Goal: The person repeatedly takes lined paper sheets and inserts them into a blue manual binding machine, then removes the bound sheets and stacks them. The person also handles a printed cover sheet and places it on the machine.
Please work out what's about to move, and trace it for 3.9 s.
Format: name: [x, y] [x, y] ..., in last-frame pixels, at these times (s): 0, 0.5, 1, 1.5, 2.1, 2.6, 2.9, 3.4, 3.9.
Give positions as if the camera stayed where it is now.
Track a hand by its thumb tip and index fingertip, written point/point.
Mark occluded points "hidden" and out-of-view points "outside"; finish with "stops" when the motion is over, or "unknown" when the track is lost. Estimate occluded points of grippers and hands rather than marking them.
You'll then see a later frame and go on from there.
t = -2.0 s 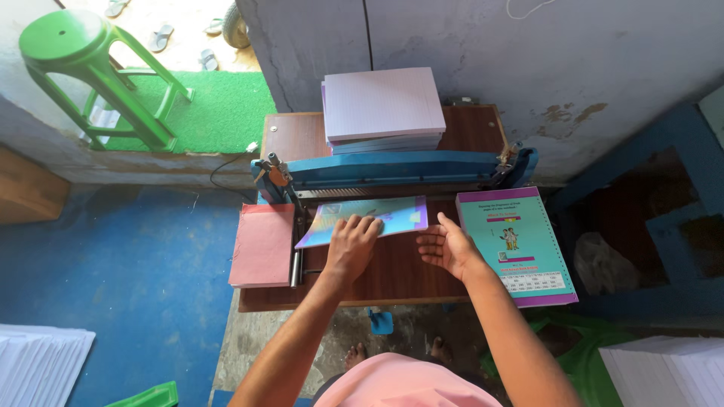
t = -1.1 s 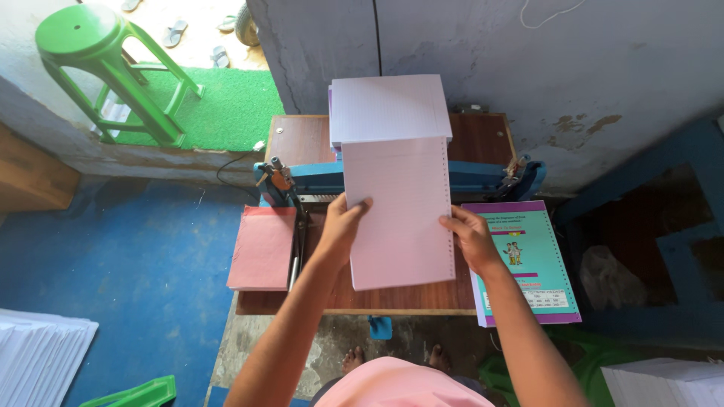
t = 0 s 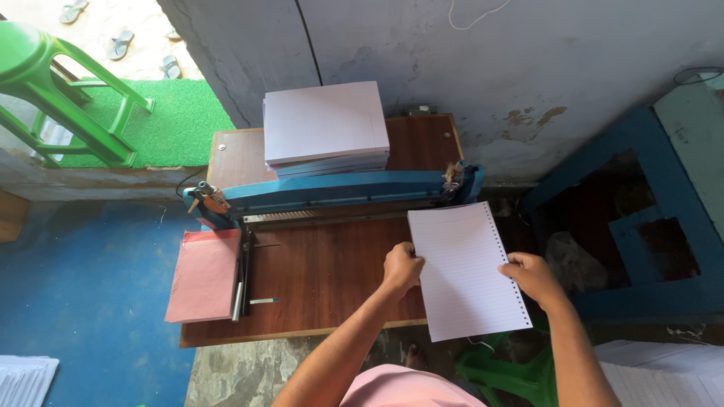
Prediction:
left hand: [421, 259]/[421, 256] [423, 256]/[412, 244] [425, 257]/[414, 244] [425, 256]/[410, 242] [421, 257]/[409, 244] [445, 256]/[423, 250] [447, 256]/[420, 248] [402, 248]/[392, 238] [265, 244]/[270, 243]
right hand: [500, 269]/[500, 264] [501, 263]/[505, 252] [489, 202]/[492, 203] [469, 196]/[466, 186] [476, 183]/[473, 190] [498, 203]/[474, 222] [492, 206]/[473, 218] [497, 201]/[504, 205] [360, 211]/[367, 213]

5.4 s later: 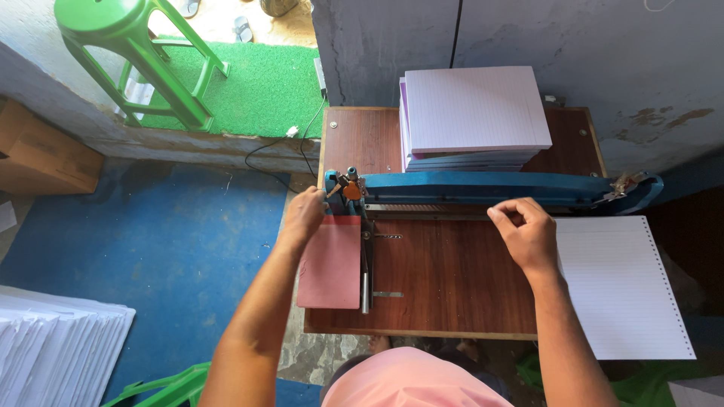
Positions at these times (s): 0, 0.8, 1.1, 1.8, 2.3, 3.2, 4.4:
bunch of lined sheets: [476, 109] [476, 109] [476, 109] [476, 109] [476, 109] [473, 103] [472, 145]
left hand: [328, 200]/[324, 198] [364, 131]/[354, 146] [416, 146]/[408, 166] [465, 170]/[454, 192] [486, 162]/[478, 181] [448, 125]/[446, 132] [435, 184]/[442, 190]
right hand: [493, 210]/[496, 213] [516, 146]/[517, 139] [517, 146]/[516, 142] [515, 147]/[516, 141] [518, 142]/[516, 140] [521, 137]/[520, 135] [533, 183]/[526, 188]

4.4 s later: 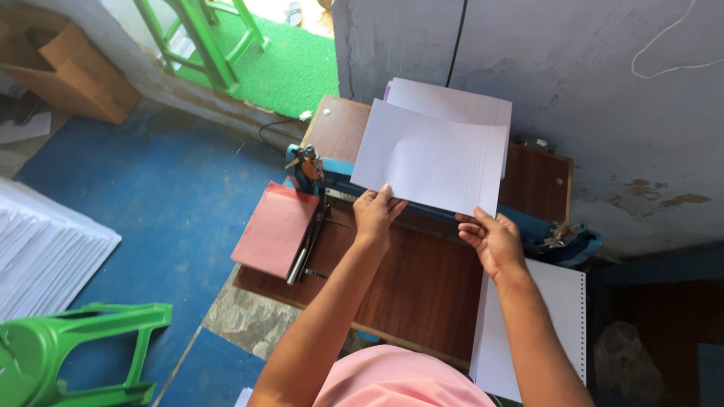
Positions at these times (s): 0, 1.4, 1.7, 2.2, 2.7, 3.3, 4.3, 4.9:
bunch of lined sheets: [431, 157] [382, 251] [376, 245] stops
left hand: [387, 184]/[393, 192] [350, 265]/[357, 270] [348, 253]/[353, 259] [346, 254]/[353, 259] [339, 260]/[346, 263] [338, 260]/[345, 263] [337, 260]/[345, 264] [354, 280]/[353, 277]
right hand: [479, 208]/[473, 212] [423, 290]/[417, 294] [416, 278]/[409, 282] [428, 280]/[417, 285] stops

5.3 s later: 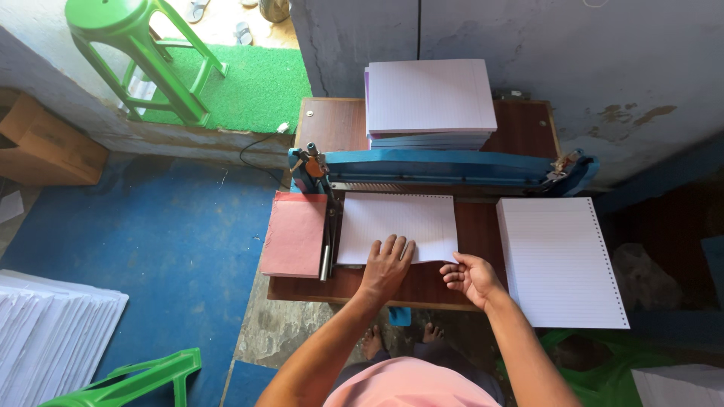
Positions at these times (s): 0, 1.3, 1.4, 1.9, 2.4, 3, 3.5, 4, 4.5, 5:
bunch of lined sheets: [398, 228] [472, 226] [490, 240] [569, 272] [562, 264] [558, 263] [559, 263] [553, 261] stops
left hand: [400, 261]/[409, 240] [438, 214]/[443, 206] [450, 228]/[450, 225] [525, 254]/[515, 254] [520, 250]/[505, 240] [516, 249]/[497, 239] [534, 253]/[519, 247] [471, 224]/[464, 220] [420, 197]/[419, 195] [415, 177]/[416, 174]
right hand: [456, 250]/[448, 260] [516, 254]/[512, 248] [537, 264]/[533, 259] [616, 292]/[612, 289] [603, 284]/[611, 275] [598, 272]/[609, 274] [604, 257]/[596, 265] [583, 216]/[603, 249] [472, 149]/[491, 162] [459, 130]/[462, 126]

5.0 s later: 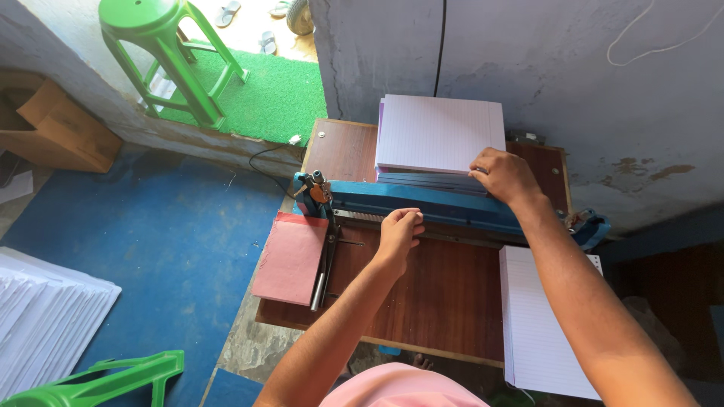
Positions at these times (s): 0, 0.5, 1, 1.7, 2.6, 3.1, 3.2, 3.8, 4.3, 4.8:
bunch of lined sheets: [440, 135] [440, 135] [441, 130] [440, 130] [442, 132] [443, 133] [445, 137] [404, 230] [397, 275] [397, 261]
left hand: [419, 215]/[420, 212] [423, 206]/[426, 207] [431, 175]/[440, 179] [429, 168]/[434, 169] [413, 156]/[416, 160] [415, 154]/[422, 160] [413, 160]/[422, 167] [366, 270]/[375, 273] [366, 306]/[374, 310] [368, 281]/[378, 285]
right hand: [469, 172]/[472, 169] [470, 171]/[472, 169] [472, 168]/[473, 165] [474, 167]/[473, 164] [490, 161]/[490, 169] [493, 164]/[490, 168] [494, 174]/[494, 178] [452, 278]/[445, 278] [443, 311]/[439, 316] [456, 295]/[446, 296]

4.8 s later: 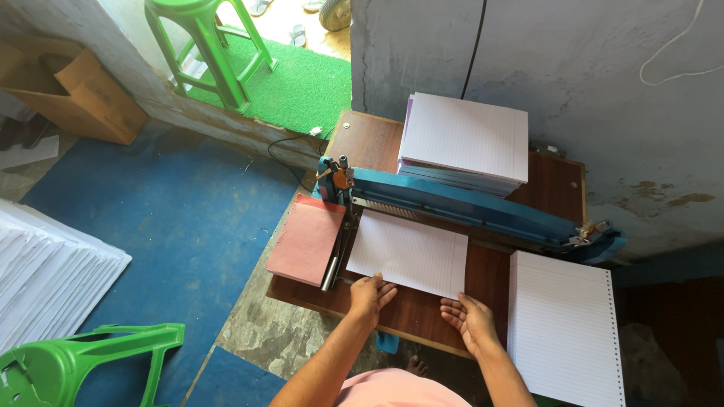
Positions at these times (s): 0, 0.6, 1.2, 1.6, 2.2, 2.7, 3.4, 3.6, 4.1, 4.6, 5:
left hand: [378, 270]/[387, 276] [373, 266]/[380, 269] [370, 269]/[375, 270] [370, 270]/[376, 273] [370, 271]/[377, 273] [369, 271]/[376, 272] [370, 271]/[376, 274] [370, 270]/[375, 272] [367, 277]/[372, 279] [392, 305]/[384, 288] [413, 289]/[420, 276]

